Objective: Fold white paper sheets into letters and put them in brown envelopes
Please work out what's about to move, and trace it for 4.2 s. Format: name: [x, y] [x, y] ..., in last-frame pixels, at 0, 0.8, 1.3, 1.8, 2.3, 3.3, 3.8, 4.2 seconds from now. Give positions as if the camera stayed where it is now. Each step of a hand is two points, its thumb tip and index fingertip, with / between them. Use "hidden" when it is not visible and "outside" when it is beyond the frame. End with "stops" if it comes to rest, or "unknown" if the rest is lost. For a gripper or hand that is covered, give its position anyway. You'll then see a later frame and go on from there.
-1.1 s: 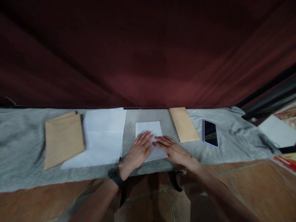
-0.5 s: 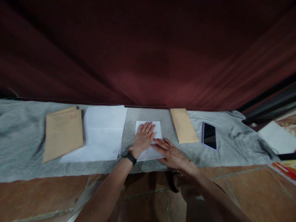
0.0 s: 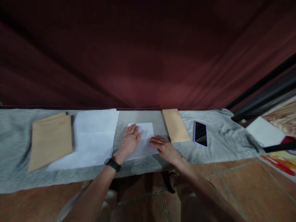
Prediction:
folded white paper sheet: [141, 141] [135, 132] [131, 137] [138, 140] [145, 143] stops
left hand: [142, 134]/[142, 128] [130, 130]/[132, 129] [128, 138]/[127, 134] unknown
right hand: [158, 149]/[147, 144] [161, 132]/[155, 124] [148, 140]/[142, 133] [170, 125]/[166, 119] [141, 145]/[141, 135] [148, 139]/[147, 131] [152, 139]/[155, 130] [151, 140]/[152, 130]

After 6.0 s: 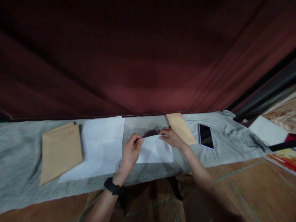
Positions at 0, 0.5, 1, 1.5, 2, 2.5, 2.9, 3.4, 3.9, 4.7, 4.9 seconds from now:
folded white paper sheet: [153, 149] [149, 138] [149, 142] [148, 144] [149, 144] [149, 145] [148, 145] [149, 149] [145, 145] stops
left hand: [142, 140]/[142, 142] [140, 155]/[146, 155] [138, 160]/[145, 161] [133, 160]/[141, 164] [154, 151]/[151, 140] [142, 148]/[135, 139] [136, 143]/[134, 136] [134, 146]/[132, 148] [131, 151]/[130, 151] [129, 173]/[142, 158] [136, 167]/[142, 156]
right hand: [161, 136]/[159, 137] [166, 140]/[160, 142] [147, 151]/[144, 142] [156, 139]/[156, 131] [157, 140]/[157, 131] [158, 140]/[159, 131] [156, 147]/[152, 139] [157, 149]/[152, 142] [158, 157]/[149, 149] [161, 157]/[155, 156] [159, 156]/[155, 155]

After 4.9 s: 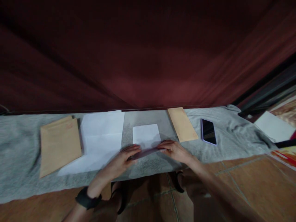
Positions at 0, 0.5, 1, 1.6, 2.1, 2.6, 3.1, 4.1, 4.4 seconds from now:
folded white paper sheet: [147, 141] [147, 136] stops
left hand: [136, 161]/[142, 151] [137, 143]/[137, 146] [135, 137]/[134, 140] [135, 135]/[134, 135] [136, 135]/[134, 134] [150, 136]/[147, 128] [146, 137]/[142, 128] [142, 137]/[138, 128] [145, 137]/[142, 127]
right hand: [160, 151]/[156, 150] [159, 139]/[160, 143] [157, 132]/[159, 133] [157, 132]/[159, 128] [147, 136]/[145, 129] [149, 140]/[146, 130] [152, 136]/[153, 127] [148, 139]/[147, 130] [150, 138]/[150, 129]

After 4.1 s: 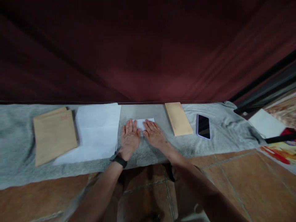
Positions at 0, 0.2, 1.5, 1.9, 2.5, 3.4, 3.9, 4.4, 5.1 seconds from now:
folded white paper sheet: [142, 128] [143, 128] [143, 128] [143, 128] [143, 128] [144, 128] [143, 127] [144, 115] [147, 130]
left hand: [139, 130]/[135, 122] [142, 130]/[139, 121] [148, 133]/[143, 123] [148, 133]/[143, 123] [149, 134]/[148, 124] [137, 130]/[132, 121] [137, 129]/[132, 121] [140, 124]/[142, 118] unknown

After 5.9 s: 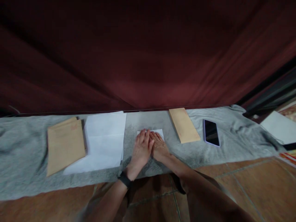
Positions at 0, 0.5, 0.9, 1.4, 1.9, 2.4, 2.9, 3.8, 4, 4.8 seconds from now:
left hand: [150, 141]/[148, 131] [151, 143]/[147, 133] [149, 144]/[142, 134] [147, 145]/[145, 134] [150, 147]/[149, 136] [150, 147]/[149, 136] [151, 147]/[147, 136] [151, 148]/[151, 136] [151, 149]/[154, 136] [155, 153]/[159, 143]
right hand: [148, 145]/[145, 135] [156, 142]/[153, 132] [159, 140]/[160, 131] [155, 145]/[153, 134] [155, 146]/[152, 135] [160, 143]/[159, 133] [164, 141]/[164, 132] [160, 140]/[163, 140] [160, 140]/[159, 139] [161, 139]/[160, 138]

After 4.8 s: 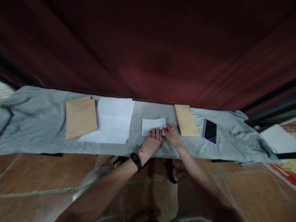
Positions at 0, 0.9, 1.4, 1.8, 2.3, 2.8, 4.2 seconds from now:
left hand: [156, 139]/[161, 132] [155, 138]/[159, 132] [155, 130]/[151, 121] [149, 129]/[149, 121] [145, 128]/[142, 120] [145, 126]/[141, 117] [147, 123]/[146, 115]
right hand: [163, 129]/[162, 129] [165, 130]/[166, 130] [167, 128]/[167, 128] [152, 130]/[154, 122] [159, 129]/[163, 121] [160, 129]/[164, 121] [165, 129]/[163, 132]

